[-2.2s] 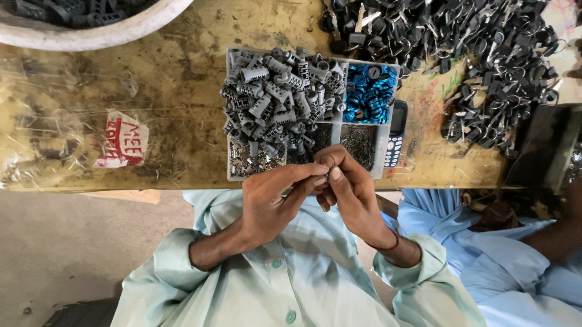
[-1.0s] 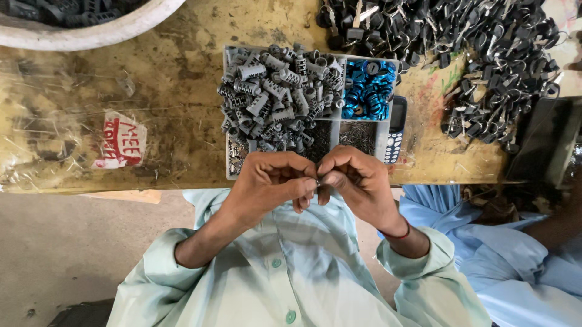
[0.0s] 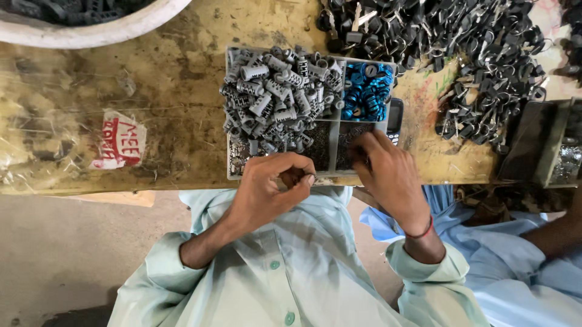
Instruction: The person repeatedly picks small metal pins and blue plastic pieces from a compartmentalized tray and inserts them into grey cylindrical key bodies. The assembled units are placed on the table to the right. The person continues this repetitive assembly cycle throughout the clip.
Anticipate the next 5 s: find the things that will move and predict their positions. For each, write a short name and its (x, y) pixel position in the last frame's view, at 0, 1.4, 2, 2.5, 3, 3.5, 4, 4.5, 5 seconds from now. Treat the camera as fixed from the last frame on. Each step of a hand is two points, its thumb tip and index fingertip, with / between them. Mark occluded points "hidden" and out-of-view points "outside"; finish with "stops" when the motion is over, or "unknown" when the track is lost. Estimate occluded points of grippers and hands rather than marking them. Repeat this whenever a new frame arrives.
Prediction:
grey lock cylinder: hidden hidden hidden (326, 187) (324, 186) (319, 173) (328, 189) (325, 184) (326, 184)
small metal lock part: (314, 177) (324, 186) (313, 197) (318, 187) (319, 186) hidden hidden hidden hidden
left hand: (310, 179)/(310, 173) (315, 188)/(317, 179) (309, 201)/(311, 199) (313, 189)/(315, 187) (316, 193)/(310, 192) (310, 186)/(310, 177) (324, 203)/(330, 193) (317, 196)/(322, 191) (317, 196)/(321, 189)
right hand: (357, 160)/(357, 149) (326, 192)/(336, 182) (323, 174)/(321, 161) (332, 185)/(329, 175) (338, 184)/(325, 174) (328, 176)/(324, 162) (364, 88)/(368, 73) (366, 101)/(382, 101) (369, 103)/(375, 86)

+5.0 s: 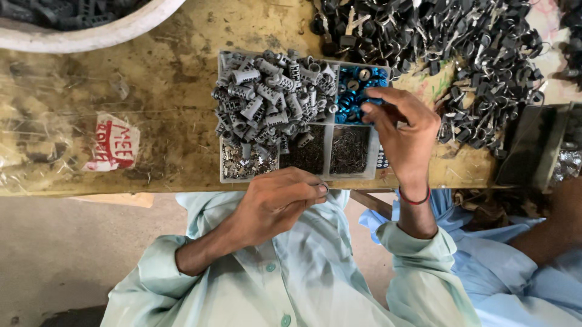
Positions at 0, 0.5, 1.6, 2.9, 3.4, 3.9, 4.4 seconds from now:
grey lock cylinder: (323, 187) (321, 182) (308, 191) hidden (317, 196) hidden hidden
blue lock cap: (367, 105) (340, 186) (317, 193) (313, 185) (324, 196) hidden hidden
black-headed keys: hidden hidden (451, 127) (328, 184) (341, 197) hidden hidden
left hand: (314, 199)/(318, 193) (307, 201)/(316, 191) (312, 199)/(319, 184) (294, 196)/(313, 172) (314, 206)/(309, 176) (247, 172)/(247, 170) (270, 184)/(263, 177)
right hand: (366, 106)/(372, 89) (351, 187)/(342, 179) (464, 120)/(479, 113) (337, 186)/(333, 170) (358, 208)/(333, 170) (319, 171)/(319, 158) (319, 165)/(318, 156)

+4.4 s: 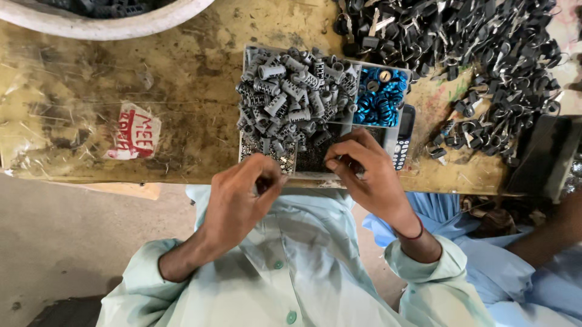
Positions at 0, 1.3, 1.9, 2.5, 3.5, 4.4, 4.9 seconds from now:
grey lock cylinder: (320, 138) (320, 138) (320, 138) (320, 138) (319, 152) (326, 185) (333, 190)
left hand: (282, 181)/(276, 174) (319, 195)/(324, 190) (325, 181)/(327, 175) (324, 188)/(329, 184) (318, 191)/(319, 189) (319, 190)/(309, 190) (329, 201)/(327, 193)
right hand: (331, 165)/(331, 156) (338, 186)/(338, 168) (347, 186)/(349, 177) (343, 191)/(340, 187) (330, 161)/(334, 149) (339, 195)/(333, 183) (383, 117)/(387, 111)

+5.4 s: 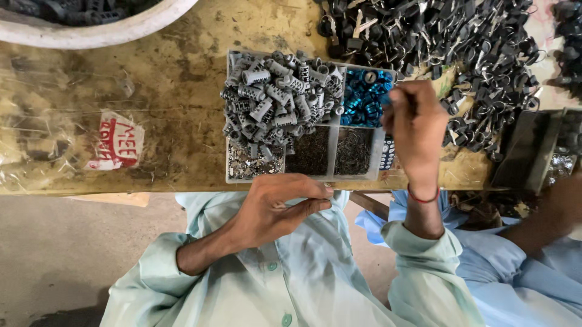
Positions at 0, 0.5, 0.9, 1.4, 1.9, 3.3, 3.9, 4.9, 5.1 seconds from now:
grey lock cylinder: (326, 193) (327, 187) (319, 195) (326, 213) (322, 199) hidden hidden hidden hidden
blue lock cap: (386, 100) (333, 192) (323, 196) (332, 214) (327, 199) hidden hidden hidden hidden
black-headed keys: (424, 146) (424, 146) (424, 146) (424, 146) (421, 160) hidden hidden hidden hidden
left hand: (323, 206)/(327, 196) (312, 208)/(320, 198) (302, 212)/(312, 202) (324, 221)/(337, 203) (320, 206)/(323, 193) (297, 223)/(294, 216) (253, 173)/(257, 159) (307, 181)/(315, 169) (311, 181)/(313, 168)
right hand: (392, 93)/(393, 93) (348, 199)/(340, 185) (330, 200)/(336, 170) (353, 213)/(350, 185) (415, 168)/(430, 162) (376, 153)/(411, 118) (311, 164)/(317, 158) (330, 169)/(315, 174) (331, 173)/(312, 178)

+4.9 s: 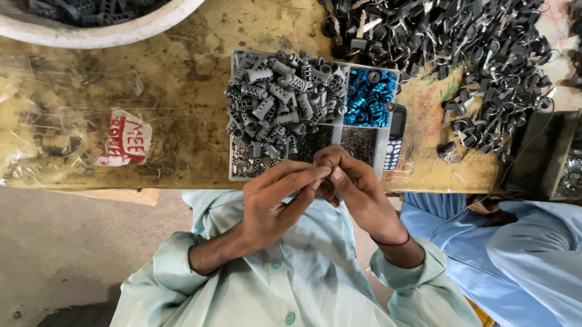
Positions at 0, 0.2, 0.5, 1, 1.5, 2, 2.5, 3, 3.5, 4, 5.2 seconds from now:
grey lock cylinder: hidden hidden hidden hidden hidden hidden hidden hidden hidden (314, 144) (321, 186)
small metal lock part: (327, 174) (326, 178) (323, 180) (322, 186) (316, 188) (323, 185) (324, 188) (316, 190) (318, 203) (320, 200) (313, 193)
left hand: (313, 182)/(320, 170) (317, 182)/(319, 169) (313, 181)/(317, 173) (312, 183)/(317, 175) (312, 192)/(312, 184) (318, 187)/(318, 180) (315, 193)/(318, 186) (309, 200)/(312, 192) (314, 208)/(313, 206) (314, 206)/(313, 200) (308, 197)/(305, 192)
right hand: (336, 170)/(320, 175) (336, 174)/(318, 179) (336, 177)/(317, 187) (329, 181)/(332, 176) (361, 165)/(360, 158) (335, 190)/(345, 183) (332, 194)/(332, 188) (320, 199)/(319, 194) (322, 146)/(328, 134) (328, 148)/(335, 138) (322, 195)/(328, 175)

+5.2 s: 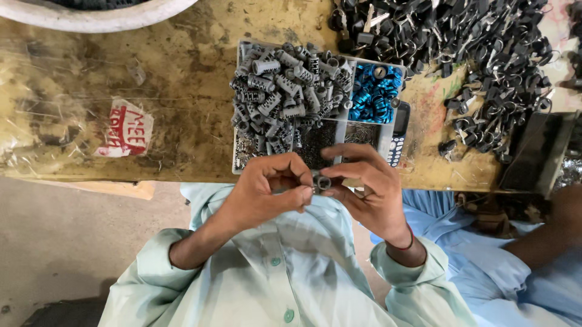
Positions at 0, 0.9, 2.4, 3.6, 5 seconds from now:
grey lock cylinder: (322, 183) (316, 176) (326, 180) (324, 204) (324, 188)
blue lock cap: hidden hidden (333, 188) (330, 206) (330, 189)
left hand: (309, 193)/(306, 188) (310, 184)/(311, 177) (311, 202)/(320, 189) (327, 209)/(338, 186) (317, 197)/(327, 176)
right hand: (323, 191)/(329, 171) (333, 190)/(318, 174) (342, 187)/(333, 173) (325, 199)/(337, 176) (350, 185)/(351, 177)

